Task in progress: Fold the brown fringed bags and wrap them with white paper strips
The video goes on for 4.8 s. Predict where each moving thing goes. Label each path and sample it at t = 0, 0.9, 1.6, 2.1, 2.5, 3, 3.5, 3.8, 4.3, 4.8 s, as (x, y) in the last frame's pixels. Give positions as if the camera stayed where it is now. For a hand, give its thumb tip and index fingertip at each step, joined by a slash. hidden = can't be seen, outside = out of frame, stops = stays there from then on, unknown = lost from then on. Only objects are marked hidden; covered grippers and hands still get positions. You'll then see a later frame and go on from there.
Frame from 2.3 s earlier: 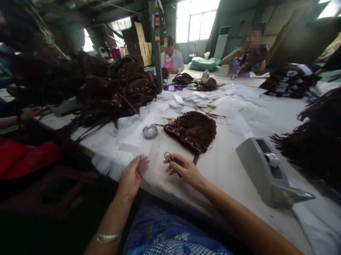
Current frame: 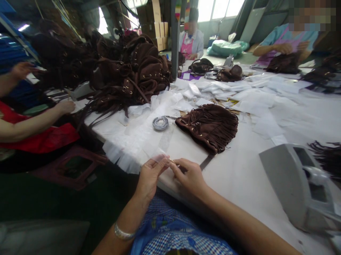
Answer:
white paper sleeve strip: (163, 157) (166, 159) (168, 157) (172, 153) (167, 148) (171, 153) (171, 157) (179, 158) stops
left hand: (167, 159)/(167, 157) (168, 160)/(169, 157) (169, 159)/(169, 157) (178, 159)/(179, 156) (173, 153)/(174, 151) (175, 159)/(176, 161) (172, 160)/(172, 158) (183, 163)/(184, 160) (184, 161)/(185, 158) (196, 159)/(197, 152)
right hand: (171, 165)/(169, 165) (171, 166)/(170, 172) (174, 167)/(173, 151) (180, 161)/(176, 148) (186, 161)/(180, 146) (184, 160)/(178, 153) (191, 162)/(185, 158) (189, 162)/(181, 154) (202, 156)/(197, 159) (200, 160)/(195, 155)

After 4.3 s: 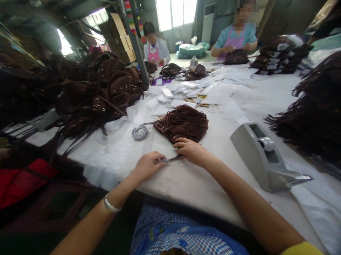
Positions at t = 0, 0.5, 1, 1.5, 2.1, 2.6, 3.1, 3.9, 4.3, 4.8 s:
white paper sleeve strip: (161, 161) (163, 160) (158, 164) (153, 172) (144, 180) (164, 186) (182, 175) (180, 158) (173, 153) (180, 148)
left hand: (166, 163)/(167, 160) (177, 158)/(177, 151) (165, 166)/(164, 154) (141, 187)/(143, 172) (137, 182)/(138, 174) (161, 174)/(165, 167) (175, 167)/(180, 165) (177, 159)/(177, 155) (174, 153)/(175, 151) (174, 152)/(175, 148)
right hand: (182, 154)/(178, 158) (180, 157)/(174, 155) (178, 157)/(177, 157) (179, 156)/(173, 154) (154, 178)/(150, 179) (175, 194)/(163, 183) (190, 187)/(182, 181) (188, 169)/(186, 165) (181, 165)/(178, 157) (185, 154)/(181, 152)

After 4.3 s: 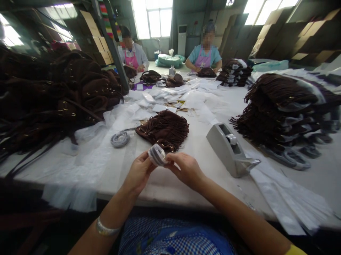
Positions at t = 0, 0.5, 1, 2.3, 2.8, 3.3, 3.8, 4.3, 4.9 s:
white paper sleeve strip: (158, 155) (164, 150) (164, 146) (161, 153) (161, 154) (160, 155) (160, 156) (162, 157) (165, 157)
small piece of tape: hidden hidden hidden hidden hidden hidden (246, 129) (171, 156) hidden
left hand: (159, 154)/(159, 153) (159, 154)/(159, 150) (163, 152)/(164, 149) (159, 164)/(156, 156) unknown
right hand: (166, 165)/(163, 158) (169, 154)/(166, 153) (168, 147)/(166, 142) (160, 161)/(162, 155) (257, 138)/(250, 139) (248, 145)/(254, 144) (250, 135)/(248, 133) (178, 157)/(175, 157) (166, 159)/(163, 157)

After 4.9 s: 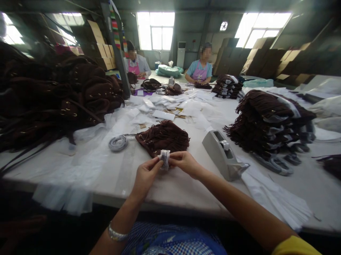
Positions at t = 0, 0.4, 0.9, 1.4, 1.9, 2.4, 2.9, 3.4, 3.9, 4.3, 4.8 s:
left hand: (163, 162)/(162, 155) (162, 162)/(162, 156) (163, 162)/(161, 155) (164, 162)/(160, 157) (161, 160)/(157, 156) (160, 163)/(157, 160) (159, 163)/(160, 159) (158, 164)/(153, 158) (158, 165)/(157, 158) (159, 173)/(154, 151) (160, 163)/(152, 148)
right hand: (166, 160)/(162, 159) (167, 161)/(163, 158) (166, 161)/(164, 158) (167, 161)/(167, 157) (175, 154)/(167, 157) (163, 163)/(163, 159) (164, 161)/(165, 157) (162, 166)/(165, 162) (161, 164)/(165, 162) (164, 161)/(164, 158) (165, 160)/(165, 157)

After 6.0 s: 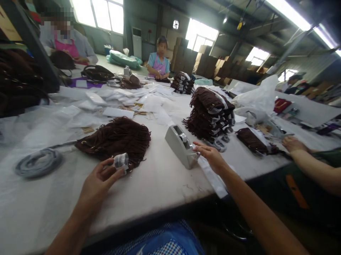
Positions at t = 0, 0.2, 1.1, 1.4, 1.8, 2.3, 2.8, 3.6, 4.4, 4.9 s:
left hand: (124, 168)/(115, 159) (124, 169)/(115, 159) (124, 168)/(117, 159) (124, 169)/(117, 159) (123, 171)/(119, 161) (124, 173)/(120, 161) (124, 173)/(120, 161) (124, 172)/(122, 159) (122, 170)/(117, 157) (121, 171)/(117, 156)
right hand: (196, 147)/(194, 150) (203, 145)/(201, 148) (159, 173)/(156, 176) (126, 172)/(127, 171) (125, 169)/(128, 169) (132, 166)/(128, 171) (132, 164)/(130, 168) (130, 172)/(128, 167) (138, 171)/(132, 170) (141, 137)/(141, 126)

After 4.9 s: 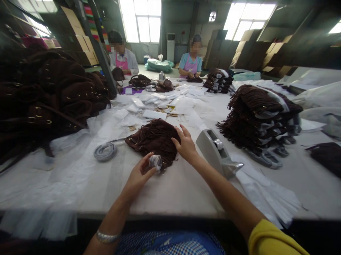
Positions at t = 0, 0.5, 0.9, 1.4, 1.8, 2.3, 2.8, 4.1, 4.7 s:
brown fringed bag: (155, 142) (161, 157) (163, 156) (158, 153) (157, 164) (158, 165) (161, 165) (159, 171) (161, 171)
white paper sleeve strip: (156, 162) (141, 142) (132, 141) stops
left hand: (158, 168)/(153, 154) (143, 145)/(142, 133) (139, 168)/(139, 163) (145, 164)/(137, 153) (147, 178)/(135, 163) (144, 178)/(131, 164) (145, 176)/(137, 173) (140, 189)/(138, 182) (130, 193)/(130, 183)
right hand: (174, 139)/(174, 129) (176, 170)/(178, 167) (193, 162)/(195, 149) (178, 159)/(183, 145) (176, 165)/(180, 155) (175, 171)/(176, 166) (174, 174)/(175, 169) (187, 178)/(185, 174) (186, 181)/(185, 175)

